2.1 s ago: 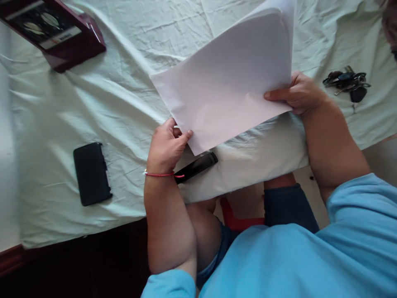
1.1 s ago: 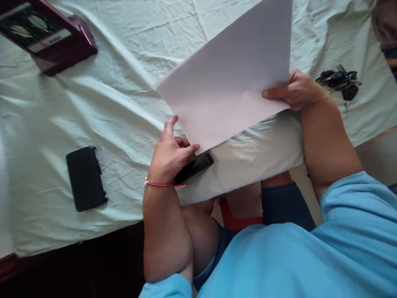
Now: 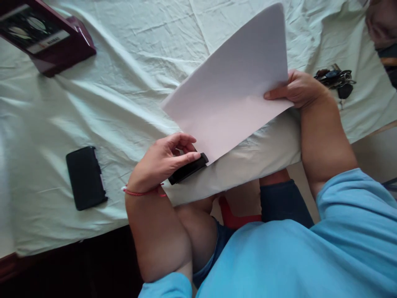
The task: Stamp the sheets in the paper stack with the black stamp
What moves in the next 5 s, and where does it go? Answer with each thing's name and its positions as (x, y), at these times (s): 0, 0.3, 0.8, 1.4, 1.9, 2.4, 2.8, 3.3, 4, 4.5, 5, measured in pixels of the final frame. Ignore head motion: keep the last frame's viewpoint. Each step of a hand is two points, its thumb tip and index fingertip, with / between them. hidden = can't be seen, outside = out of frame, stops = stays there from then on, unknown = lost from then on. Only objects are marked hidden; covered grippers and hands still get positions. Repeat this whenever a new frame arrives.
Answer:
stack of white paper: (234, 89) (234, 91) (235, 92) (226, 70) (222, 74) (222, 75) (219, 81) (219, 68) (220, 72) (231, 49) (232, 34)
left hand: (203, 152)/(196, 145) (206, 159)/(201, 159) (208, 159)/(197, 163) (205, 161)/(197, 161) (146, 169)/(134, 156) (152, 174)/(142, 161) (151, 174)/(141, 163) (112, 89)/(120, 101) (173, 89)/(176, 100) (186, 99)/(180, 105) (186, 97)/(178, 116)
right hand: (260, 102)/(263, 90) (261, 102)/(262, 90) (260, 103)/(261, 93) (253, 89)/(259, 79) (251, 91)/(258, 87) (246, 92)/(252, 84) (244, 96)/(251, 87) (250, 93)/(256, 85) (257, 77)/(264, 78) (264, 69)/(273, 66) (269, 66)/(277, 64)

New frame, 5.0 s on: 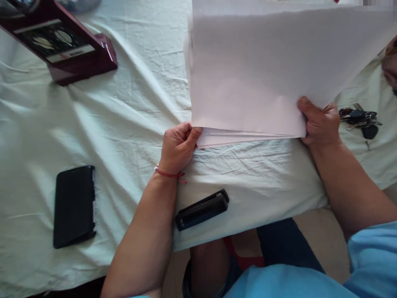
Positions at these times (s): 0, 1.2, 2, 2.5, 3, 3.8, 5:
stack of white paper: (267, 70) (260, 72) (248, 96) (243, 102) (244, 107) (262, 121) (253, 130)
left hand: (210, 126)/(196, 141) (189, 114)/(191, 136) (197, 128)/(189, 126) (187, 129)/(185, 127) (193, 126)/(193, 124) (209, 131)/(194, 115) (183, 123)/(186, 120)
right hand: (297, 101)/(301, 99) (294, 105)/(299, 102) (280, 125)/(288, 103) (283, 121)/(292, 104) (277, 125)/(288, 113) (282, 130)/(288, 118) (282, 137)/(279, 126)

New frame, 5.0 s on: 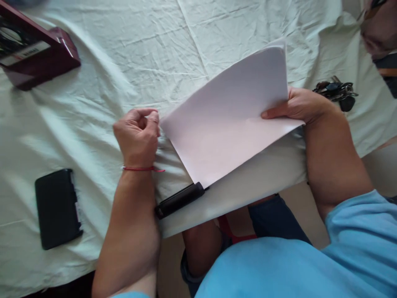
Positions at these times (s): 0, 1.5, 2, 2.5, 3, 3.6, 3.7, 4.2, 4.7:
stack of white paper: (231, 116) (240, 92) (239, 92) (238, 83) (234, 73) (229, 64) (231, 63) (235, 52) (232, 51)
black stapler-like stamp: (181, 199) (177, 153) (175, 156) (180, 163) (177, 164) stops
left hand: (156, 116)/(159, 113) (177, 145)/(180, 152) (179, 146)/(166, 141) (185, 156)/(168, 165) (173, 108)/(166, 113) (185, 127)/(171, 128) (181, 125)/(166, 132) (181, 126)/(169, 136) (177, 117)/(167, 124)
right hand: (258, 119)/(257, 109) (262, 107)/(265, 94) (262, 107)/(266, 96) (259, 98)/(266, 88) (256, 94)/(266, 83) (257, 84)/(269, 78) (258, 83)/(269, 77) (267, 84)/(274, 74) (267, 85)/(272, 76)

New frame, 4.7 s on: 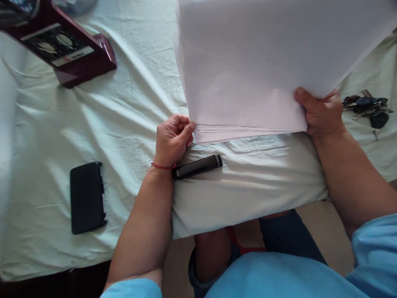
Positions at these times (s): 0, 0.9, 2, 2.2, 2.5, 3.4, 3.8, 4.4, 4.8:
stack of white paper: (264, 62) (262, 66) (248, 66) (244, 69) (241, 77) (260, 86) (265, 84) (266, 64) (266, 64)
left hand: (203, 122)/(190, 127) (199, 121)/(188, 130) (186, 123)/(183, 116) (192, 126)/(184, 122) (192, 126)/(188, 122) (201, 127)/(186, 104) (204, 122)/(192, 136) (207, 125)/(203, 140) (209, 129)/(203, 140)
right hand: (294, 96)/(298, 86) (294, 96)/(299, 86) (289, 115)/(301, 93) (291, 110)/(306, 87) (286, 121)/(308, 78) (285, 109)/(293, 89) (289, 107)/(296, 90) (293, 99)/(302, 76) (292, 100)/(301, 76)

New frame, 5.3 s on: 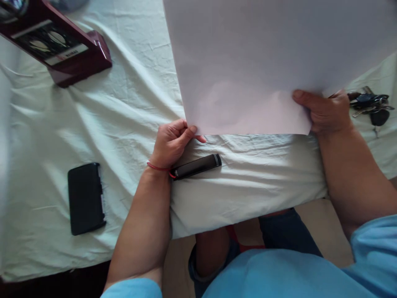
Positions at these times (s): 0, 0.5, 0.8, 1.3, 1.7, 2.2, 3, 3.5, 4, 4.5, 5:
stack of white paper: (261, 62) (267, 76) (271, 89) (269, 96) (264, 98) (265, 98) (265, 71) (253, 80) (258, 73) (259, 61) (263, 58)
left hand: (203, 123)/(199, 136) (205, 134)/(198, 137) (205, 132)/(199, 139) (205, 131)/(195, 137) (208, 163)/(200, 147) (209, 157)/(193, 152) (186, 84)/(182, 93) (209, 113)/(203, 115) (208, 105)/(188, 122) (207, 102)/(191, 125) (209, 104)/(197, 127)
right hand: (290, 97)/(301, 72) (290, 102)/(300, 85) (289, 108)/(299, 92) (288, 110)/(294, 96) (286, 112)/(291, 98) (286, 113)/(291, 97) (290, 100)/(297, 85) (288, 96)/(294, 87) (290, 93)/(301, 86) (294, 89)/(308, 84) (297, 87)/(309, 82)

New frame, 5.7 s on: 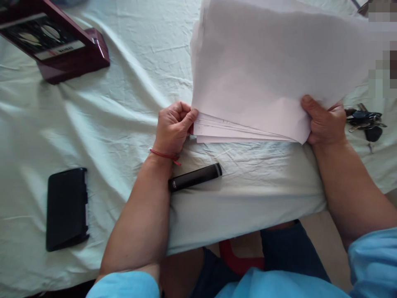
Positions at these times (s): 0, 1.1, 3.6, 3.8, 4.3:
stack of white paper: (270, 70) (257, 68) (249, 72) (255, 78) (260, 104)
left hand: (204, 106)/(190, 118) (197, 111)/(195, 108) (194, 113)/(193, 106) (199, 103)/(199, 109) (205, 110)/(198, 99)
right hand: (299, 100)/(308, 98) (304, 111)/(319, 74) (288, 121)/(307, 95) (286, 118)/(300, 96) (287, 120)/(294, 108)

